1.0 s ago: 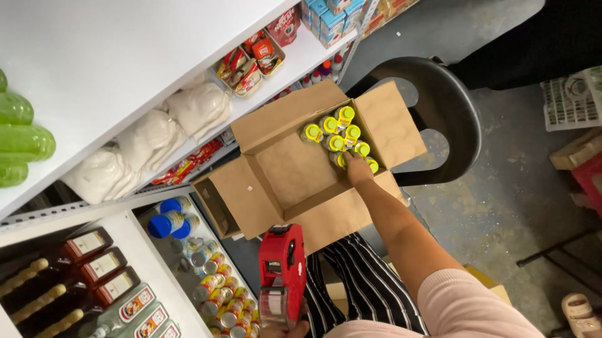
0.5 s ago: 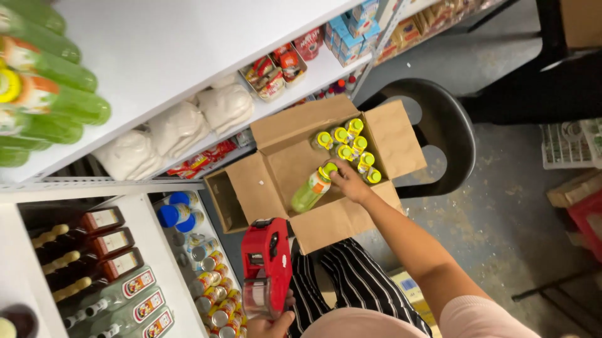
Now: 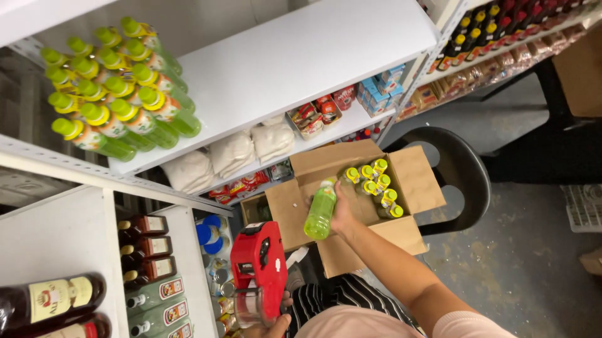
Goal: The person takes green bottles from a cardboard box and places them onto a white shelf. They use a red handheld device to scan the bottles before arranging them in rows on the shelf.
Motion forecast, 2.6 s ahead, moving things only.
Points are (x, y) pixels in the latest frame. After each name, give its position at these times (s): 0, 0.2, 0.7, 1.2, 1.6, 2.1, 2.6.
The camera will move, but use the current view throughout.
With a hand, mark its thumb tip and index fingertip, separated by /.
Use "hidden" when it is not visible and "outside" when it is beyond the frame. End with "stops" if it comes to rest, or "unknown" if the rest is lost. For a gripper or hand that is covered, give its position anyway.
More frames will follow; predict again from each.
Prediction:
red handheld price labeler: (259, 270) (259, 269) (258, 255) (248, 246) (254, 247) (239, 255) (233, 256)
green drink bottle: (321, 209) (304, 223) (275, 209) (270, 207) (274, 203) stops
left hand: (285, 315)/(272, 286) (282, 316)/(277, 291) (276, 301)/(273, 292) (271, 291)/(268, 277) (272, 298)/(270, 282) (263, 304)/(263, 286) (257, 306)/(255, 287)
right hand: (342, 178)/(316, 190) (319, 191)/(290, 203) (288, 182)/(262, 194) (285, 181)/(259, 184) (292, 178)/(265, 181) (275, 185)/(268, 174) (279, 176)/(263, 182)

